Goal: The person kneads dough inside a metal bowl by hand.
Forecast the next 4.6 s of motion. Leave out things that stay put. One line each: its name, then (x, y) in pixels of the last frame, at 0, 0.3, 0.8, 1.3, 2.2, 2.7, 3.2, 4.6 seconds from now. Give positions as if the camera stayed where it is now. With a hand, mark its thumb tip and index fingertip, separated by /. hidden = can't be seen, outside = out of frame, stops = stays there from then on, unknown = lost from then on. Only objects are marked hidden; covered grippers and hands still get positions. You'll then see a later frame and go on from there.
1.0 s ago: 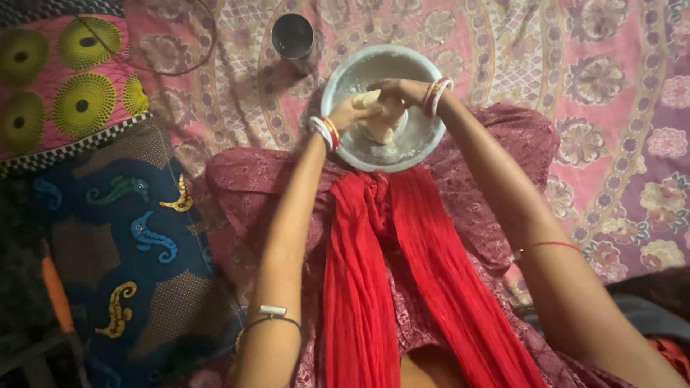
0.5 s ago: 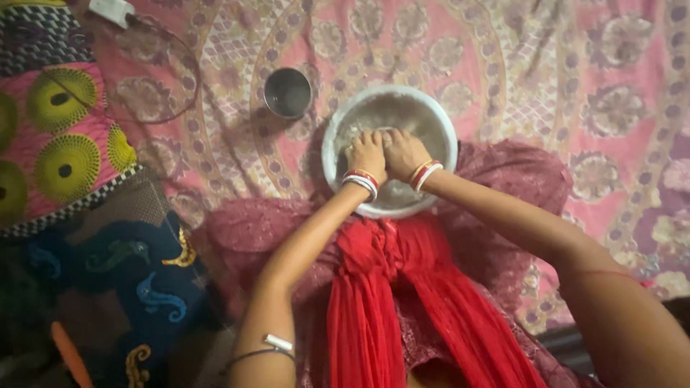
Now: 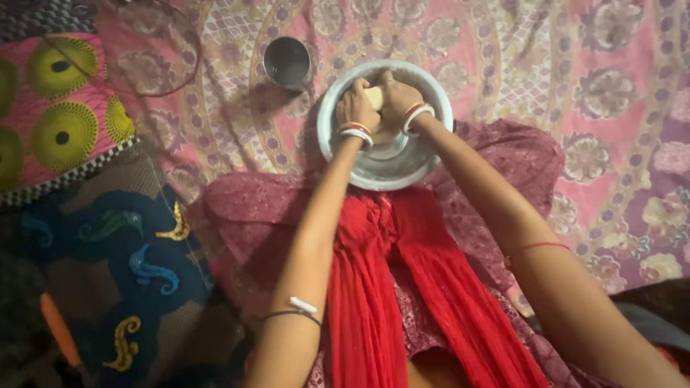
pale lump of dough: (374, 101) (375, 121) (375, 116) (372, 107) (372, 113) (375, 128) (372, 123) (377, 118)
left hand: (370, 109)/(367, 85) (377, 138)/(372, 103) (369, 125)/(367, 99) (369, 111)/(365, 84) (370, 125)/(364, 99) (372, 111)/(371, 105) (372, 106)/(371, 103) (371, 122)/(374, 102)
right hand: (378, 106)/(386, 81) (380, 140)/(391, 107) (374, 119)/(375, 99) (376, 115)/(380, 89) (374, 119)/(378, 95) (383, 123)/(388, 112) (397, 142)/(401, 144) (385, 109)/(385, 99)

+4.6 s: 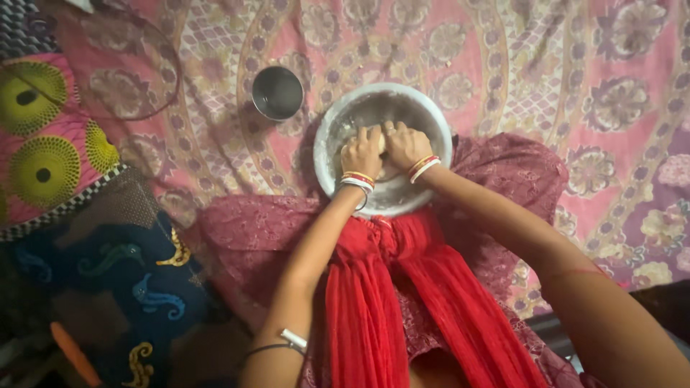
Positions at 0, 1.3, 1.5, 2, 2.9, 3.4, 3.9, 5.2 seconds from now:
pale lump of dough: (381, 147) (384, 137) (384, 128) (395, 147) (389, 147) (388, 139) (386, 156) (383, 160)
left hand: (374, 150)/(378, 130) (374, 134)/(374, 123) (372, 126)/(373, 111) (366, 148)/(359, 128) (395, 172)/(381, 132) (377, 134)/(371, 114) (387, 180)/(377, 145) (388, 164)/(378, 138)
right hand: (390, 137)/(389, 126) (387, 142)/(394, 123) (384, 141)/(395, 110) (419, 132)/(400, 133) (399, 174)/(381, 136) (385, 139)/(386, 110) (390, 182)/(386, 151) (388, 170)/(386, 146)

